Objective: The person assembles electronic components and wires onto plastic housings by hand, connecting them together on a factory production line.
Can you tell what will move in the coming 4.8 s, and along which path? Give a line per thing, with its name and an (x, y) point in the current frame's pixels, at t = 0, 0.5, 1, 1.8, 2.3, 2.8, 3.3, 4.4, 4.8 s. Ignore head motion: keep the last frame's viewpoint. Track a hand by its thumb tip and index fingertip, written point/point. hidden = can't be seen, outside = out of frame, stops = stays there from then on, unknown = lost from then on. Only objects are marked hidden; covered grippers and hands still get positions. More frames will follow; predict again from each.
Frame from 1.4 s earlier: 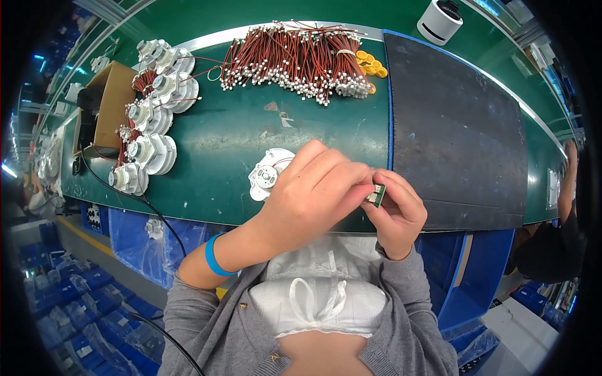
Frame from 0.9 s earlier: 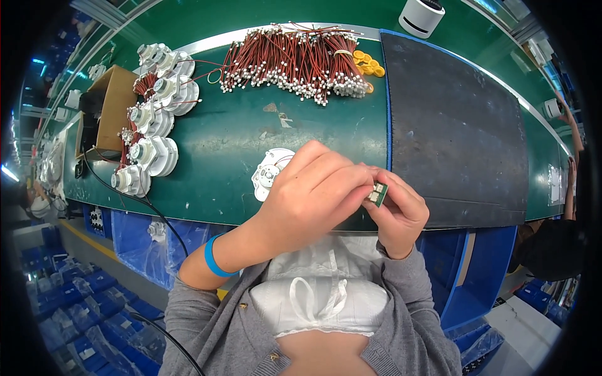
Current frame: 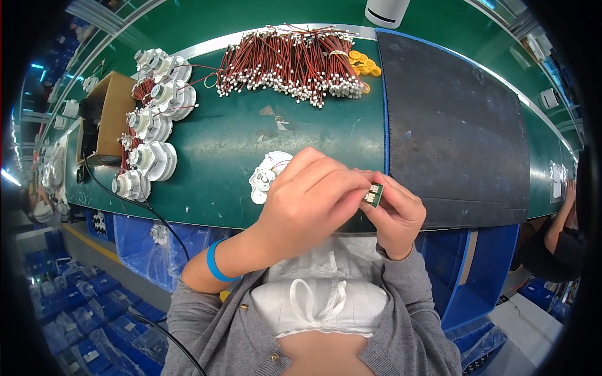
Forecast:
white plastic housing with wires: (269, 177) (269, 177) (269, 177) (269, 177) outside outside (307, 7) (307, 7) outside
small green circuit board: (373, 195) (372, 202) (372, 207) (380, 186) outside (382, 7) (356, 14) stops
left hand: (354, 189)/(362, 183) (353, 197)/(361, 194) (356, 202)/(358, 205) (313, 198)/(314, 122) unknown
right hand: (357, 205)/(369, 174) (361, 212)/(371, 179) (362, 219)/(370, 187) (382, 213)/(392, 175) unknown

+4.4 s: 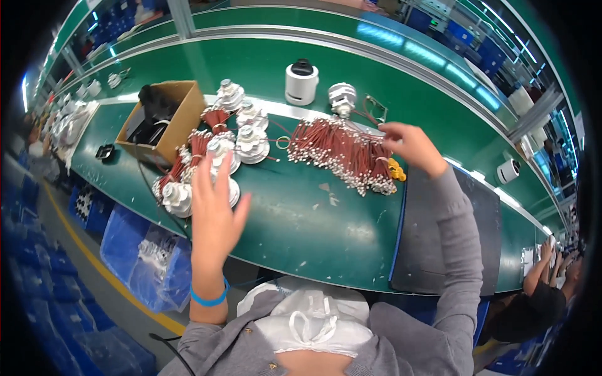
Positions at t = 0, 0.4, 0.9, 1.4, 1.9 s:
white plastic housing with wires: (342, 99) (335, 78) (319, 48) stops
left hand: (248, 198)/(236, 156) (336, 194)/(339, 167) (281, 78)/(284, 80) (324, 67)/(327, 72) (411, 184)/(414, 160)
right hand: (380, 150)/(376, 127) (336, 80)/(335, 65) (352, 17)/(352, 19) (305, 90)/(309, 93) (390, 24)/(390, 31)

